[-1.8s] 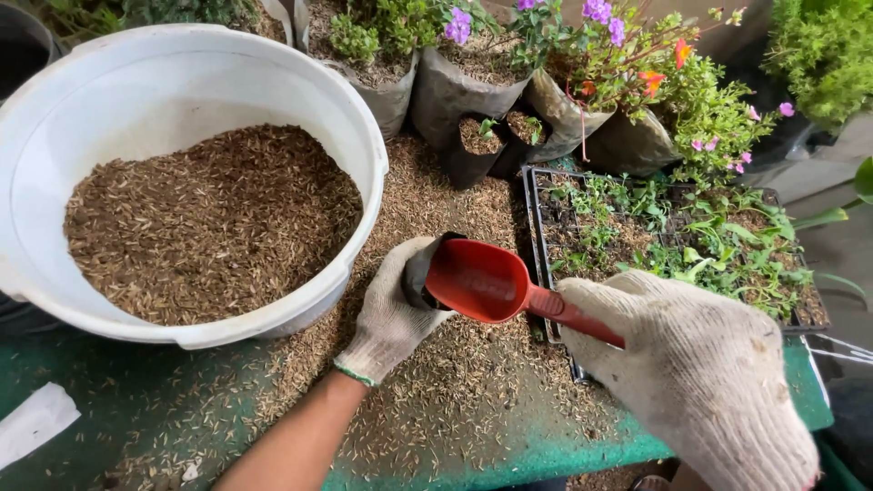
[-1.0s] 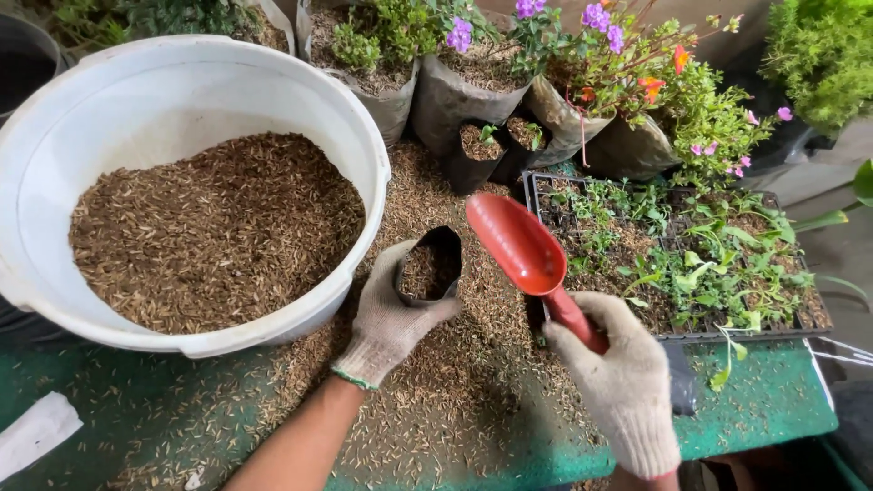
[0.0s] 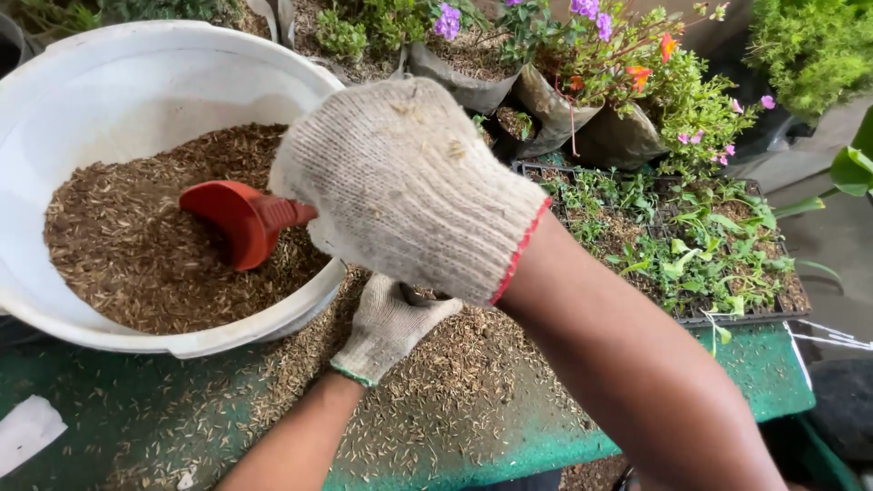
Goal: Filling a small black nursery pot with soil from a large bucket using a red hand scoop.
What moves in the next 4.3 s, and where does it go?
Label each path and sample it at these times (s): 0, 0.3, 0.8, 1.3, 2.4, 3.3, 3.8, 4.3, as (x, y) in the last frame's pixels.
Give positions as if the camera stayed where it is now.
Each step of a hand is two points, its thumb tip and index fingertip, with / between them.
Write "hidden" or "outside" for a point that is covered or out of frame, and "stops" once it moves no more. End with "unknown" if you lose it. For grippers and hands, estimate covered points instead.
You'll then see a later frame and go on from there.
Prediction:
red hand scoop: (248, 218) (254, 208) (250, 180) (357, 163) (532, 292) (520, 286) (519, 277) (491, 274)
small black nursery pot: (423, 296) (426, 286) (428, 279) (425, 268) (428, 277) (428, 278) (422, 276) (412, 271)
left hand: (473, 303)/(450, 276) (458, 303)/(424, 282) (456, 302)/(434, 259) (453, 298)/(424, 239) (423, 269)/(420, 253) (435, 286)/(427, 254) (410, 257)/(417, 250) (452, 300)/(412, 239)
right hand: (318, 186)/(344, 191) (329, 213)/(337, 220) (332, 208)/(343, 202) (437, 237)/(440, 163) (591, 345)/(590, 301) (572, 331)/(570, 291) (569, 332)/(575, 283) (539, 326)/(538, 285)

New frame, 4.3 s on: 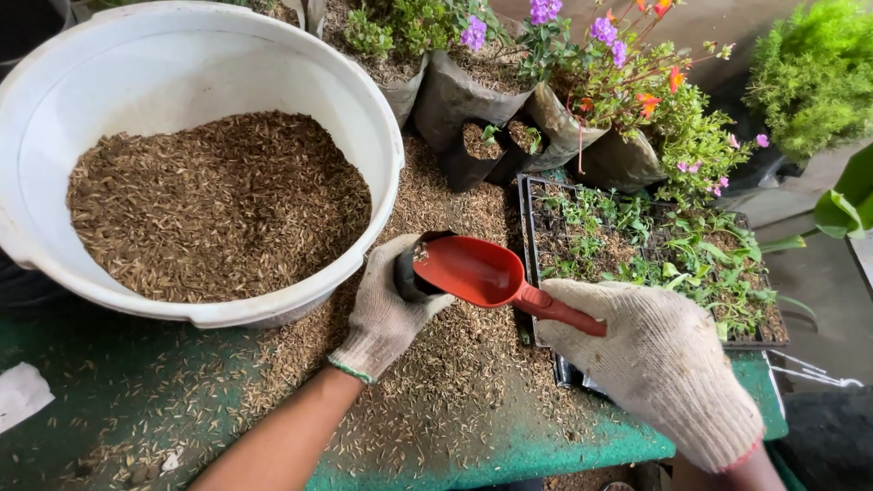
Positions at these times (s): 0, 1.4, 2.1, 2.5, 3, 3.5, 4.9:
red hand scoop: (496, 280) (523, 281) (449, 201) (534, 278) (513, 294) (493, 301) (474, 211)
small black nursery pot: (416, 271) (421, 275) (436, 275) (440, 286) (434, 294) (422, 274) (430, 288)
left hand: (452, 304)/(419, 241) (455, 310)/(425, 244) (458, 315)/(436, 249) (445, 335)/(441, 238) (447, 327)/(447, 245) (451, 309)/(419, 223) (462, 294)/(446, 245)
right hand: (541, 333)/(540, 294) (570, 341)/(572, 313) (466, 281)/(483, 264) (591, 322)/(593, 290) (571, 345)/(558, 297) (517, 367)/(532, 327) (504, 289)/(532, 242)

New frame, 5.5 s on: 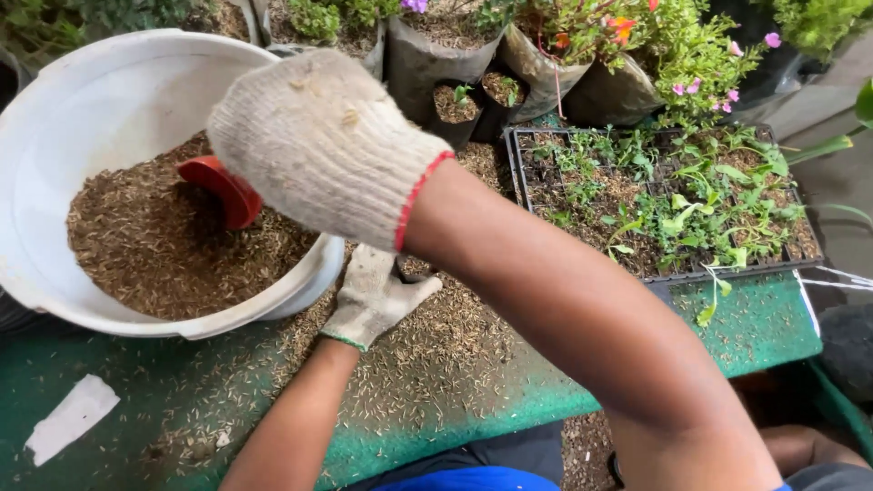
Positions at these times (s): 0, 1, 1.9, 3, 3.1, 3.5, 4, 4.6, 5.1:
red hand scoop: (229, 188) (248, 158) (524, 265) (495, 244) (488, 246) (485, 247) (467, 253) (483, 261) (474, 253)
small black nursery pot: (416, 266) (418, 244) (418, 250) (416, 250) (415, 249) stops
left hand: (442, 283)/(407, 227) (445, 278)/(409, 213) (443, 288)/(420, 222) (436, 280)/(405, 211) (434, 277)/(406, 211) (436, 273)/(402, 207) (435, 277)/(396, 204) (433, 276)/(400, 203) (435, 280)/(403, 205)
right hand: (240, 154)/(271, 165) (336, 192)/(321, 134) (575, 312)/(575, 275) (551, 286)/(542, 245) (538, 287)/(537, 250) (532, 292)/(535, 251) (512, 294)/(506, 266) (533, 302)/(519, 267) (520, 297)/(512, 258)

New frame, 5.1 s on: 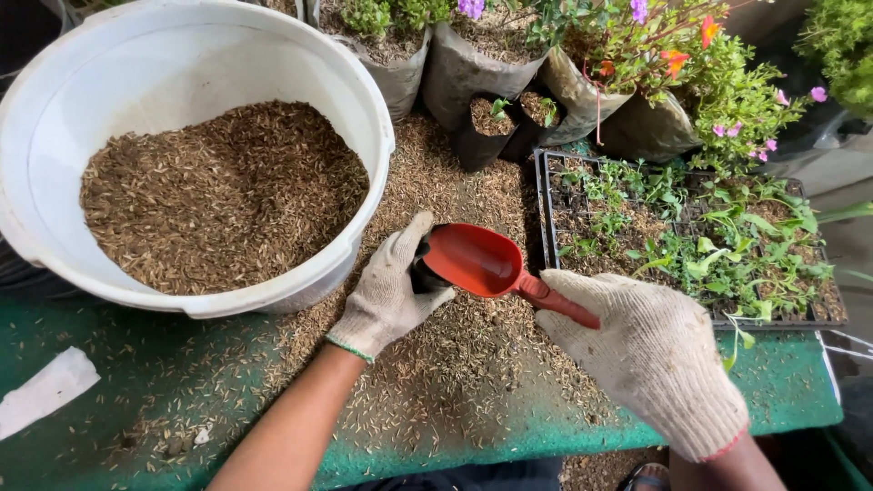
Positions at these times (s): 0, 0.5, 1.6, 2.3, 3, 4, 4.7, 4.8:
red hand scoop: (499, 269) (553, 262) (505, 284) (546, 268) (504, 293) (500, 291) (528, 300) (521, 293)
small black nursery pot: (428, 265) (443, 265) (436, 272) (444, 264) (451, 272) (438, 261) stops
left hand: (449, 294)/(427, 212) (451, 301)/(419, 207) (468, 308)/(440, 226) (463, 307)/(437, 221) (469, 319)/(461, 241) (461, 294)/(436, 230) (462, 298)/(455, 232) (464, 295)/(452, 231)
right hand: (544, 322)/(539, 280) (593, 325)/(601, 286) (543, 338)/(541, 297) (591, 343)/(592, 291) (517, 356)/(529, 317) (514, 352)/(527, 315) (587, 364)/(580, 311) (582, 365)/(564, 308)

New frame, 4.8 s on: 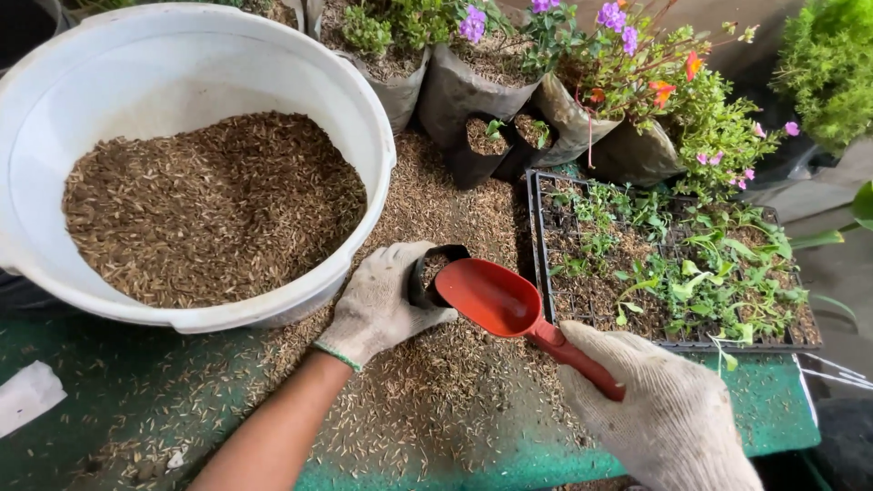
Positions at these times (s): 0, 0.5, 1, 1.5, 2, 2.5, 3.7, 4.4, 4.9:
red hand scoop: (514, 312) (497, 296) (509, 301) (507, 296) (519, 286) (541, 263) (436, 107) (256, 170) (256, 205)
left hand: (456, 313)/(446, 248) (458, 312)/(440, 239) (458, 310)/(452, 243) (458, 312)/(452, 239) (456, 305)/(443, 239) (449, 309)/(422, 231) (450, 305)/(431, 239) (449, 305)/(415, 273) (452, 306)/(405, 284)
right hand: (575, 386)/(557, 328) (555, 356)/(535, 309) (566, 362)/(546, 320) (565, 370)/(539, 314) (543, 358)/(551, 307) (545, 343)/(555, 305) (512, 209)/(511, 152) (270, 156)/(336, 168) (324, 216)/(295, 207)

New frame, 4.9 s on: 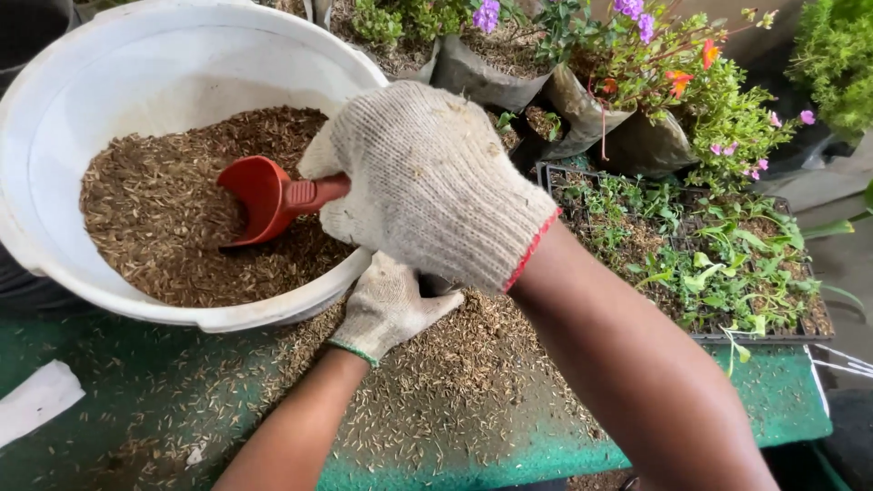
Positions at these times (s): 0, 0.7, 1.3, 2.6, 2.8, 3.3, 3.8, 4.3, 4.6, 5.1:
red hand scoop: (273, 199) (289, 146) (479, 139) (530, 267) (535, 265) (527, 268) (511, 274) (517, 277) (519, 287) (503, 277)
small black nursery pot: (436, 285) (451, 271) (453, 262) (444, 263) (442, 262) (436, 264) stops
left hand: (462, 299)/(415, 278) (460, 304)/(431, 230) (464, 299)/(443, 229) (467, 303)/(438, 228) (466, 303)/(435, 223) (466, 302)/(438, 220) (467, 305)/(435, 219) (468, 305)/(439, 221) (467, 304)/(435, 217) (467, 303)/(429, 218)
right hand: (341, 210)/(311, 201) (372, 190)/(351, 157) (550, 218)/(566, 148) (589, 307)/(567, 273) (589, 306)/(572, 266) (585, 308)/(571, 271) (562, 321)/(553, 281) (562, 329)/(558, 284) (566, 335)/(557, 299) (548, 330)/(542, 287)

